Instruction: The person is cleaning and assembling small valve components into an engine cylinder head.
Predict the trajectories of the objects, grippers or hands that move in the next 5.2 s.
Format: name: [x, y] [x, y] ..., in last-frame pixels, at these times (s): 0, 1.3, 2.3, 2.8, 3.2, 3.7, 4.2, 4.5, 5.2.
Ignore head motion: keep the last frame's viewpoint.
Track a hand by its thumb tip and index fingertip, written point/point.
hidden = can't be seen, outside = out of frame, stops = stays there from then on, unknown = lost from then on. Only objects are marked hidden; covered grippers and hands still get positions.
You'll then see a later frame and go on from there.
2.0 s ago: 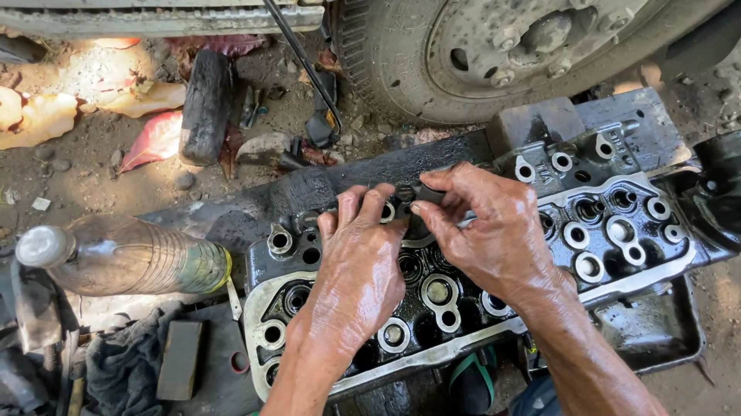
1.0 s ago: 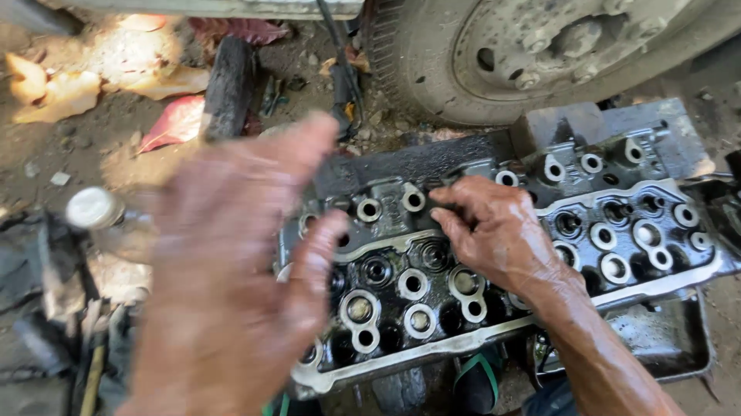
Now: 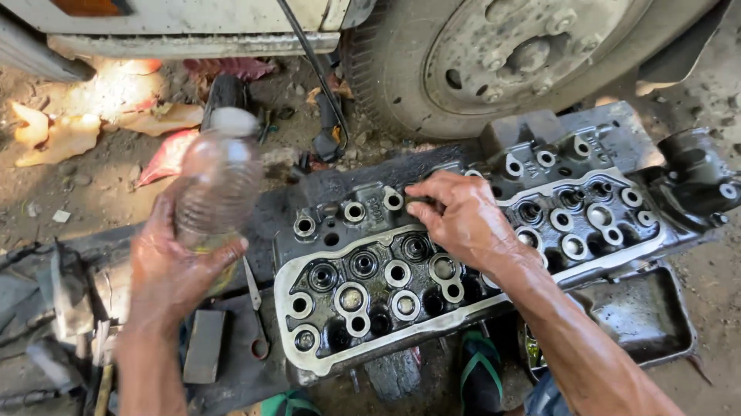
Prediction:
clear plastic bottle with white cap: [215, 191] [287, 252] [296, 238] [185, 228] [165, 241] [155, 243] stops
small dark piece of sandpaper: [421, 200] [423, 199] [437, 206] [427, 203] [420, 200] [414, 197] [417, 194] [415, 200] [423, 203]
left hand: [245, 253]/[198, 182] [272, 299]/[305, 214] [271, 278]/[300, 191] [226, 254]/[154, 224] [196, 269]/[115, 223] [390, 217]/[409, 184] [403, 203]/[427, 181] [393, 204]/[418, 180] [406, 199]/[435, 192]
right hand: [417, 209]/[410, 194] [422, 214]/[418, 186] [423, 212]/[410, 191] [419, 196]/[416, 179] [418, 210]/[410, 189] [422, 201]/[424, 195] [421, 195]/[425, 199] [420, 196]/[416, 185] [429, 192]/[423, 199]

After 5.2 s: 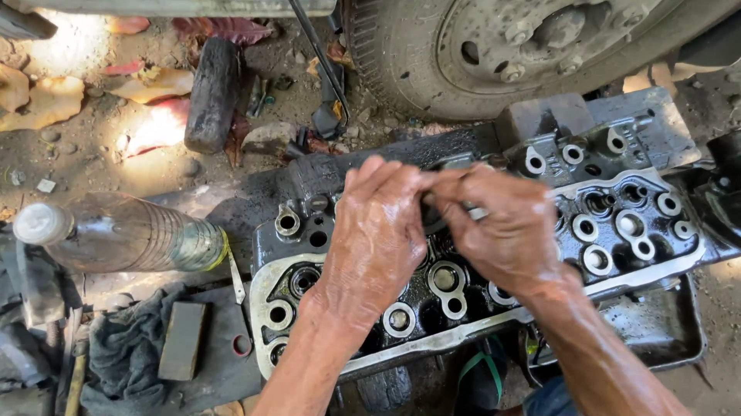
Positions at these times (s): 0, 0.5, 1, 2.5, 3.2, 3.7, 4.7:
small dark piece of sandpaper: [428, 205] [423, 207] [422, 205] [408, 153] [515, 213] [445, 188] [413, 173]
left hand: [409, 199]/[444, 194] [405, 206]/[428, 184] [398, 217]/[426, 173] [412, 202]/[409, 164] [479, 233]/[495, 182] [414, 202]/[421, 171] [430, 202]/[414, 158]
right hand: [436, 192]/[429, 199] [428, 200]/[424, 197] [428, 193]/[432, 185] [427, 206]/[437, 194] [448, 203]/[439, 178] [490, 221]/[496, 201] [439, 218]/[440, 195]

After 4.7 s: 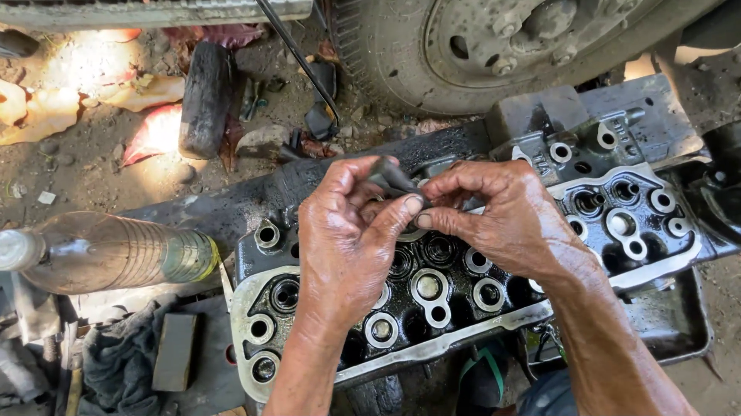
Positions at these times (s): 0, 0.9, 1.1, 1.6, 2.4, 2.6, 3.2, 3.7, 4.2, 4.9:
small dark piece of sandpaper: [396, 181] [390, 170] [404, 197] hidden hidden hidden [405, 213] stops
left hand: [412, 210]/[394, 169] [389, 199]/[386, 137] [393, 218]/[419, 177] [414, 217]/[419, 178] [415, 210]/[429, 198] [403, 214]/[418, 201] [359, 274]/[345, 216] [357, 284]/[335, 213] [353, 276]/[345, 205] [364, 282]/[345, 222]
right hand: [424, 224]/[425, 201] [410, 207]/[417, 209] [407, 223]/[425, 218] [478, 236]/[474, 219] [471, 238]/[474, 233] [467, 228]/[457, 219] [399, 229]/[391, 197] [408, 209]/[407, 191] [414, 205]/[414, 187] [405, 218]/[402, 199]

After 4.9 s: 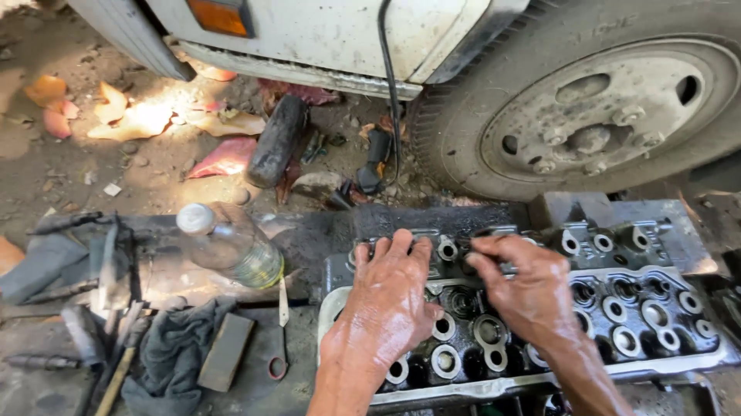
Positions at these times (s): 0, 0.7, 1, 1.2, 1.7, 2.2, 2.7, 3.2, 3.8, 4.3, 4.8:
left hand: [425, 313]/[421, 254] [402, 306]/[421, 251] [402, 305]/[422, 249] [401, 310]/[422, 247] [398, 308]/[421, 247] [403, 312]/[421, 248] stops
right hand: [475, 261]/[475, 244] [470, 266]/[470, 251] [476, 263]/[477, 249] [480, 256]/[484, 244] [482, 251]/[489, 235] [477, 254]/[478, 238] [475, 254]/[478, 244] [477, 257]/[479, 243] [483, 252]/[483, 241] [484, 247]/[487, 238] [477, 254]/[479, 240]

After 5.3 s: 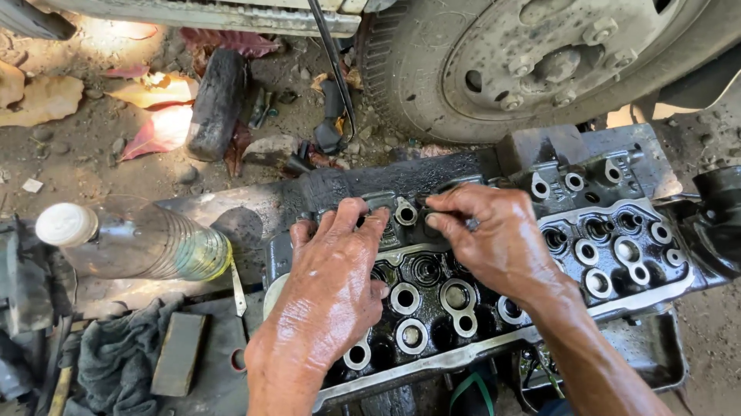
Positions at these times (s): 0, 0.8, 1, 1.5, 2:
left hand: [362, 290]/[379, 216] [367, 293]/[379, 218] [363, 293]/[378, 217] [35, 278]/outside [197, 285]/[123, 241]
right hand: [436, 222]/[430, 205] [436, 213]/[440, 205] [433, 227]/[431, 218] [426, 229]/[440, 209] [443, 210]/[442, 184]

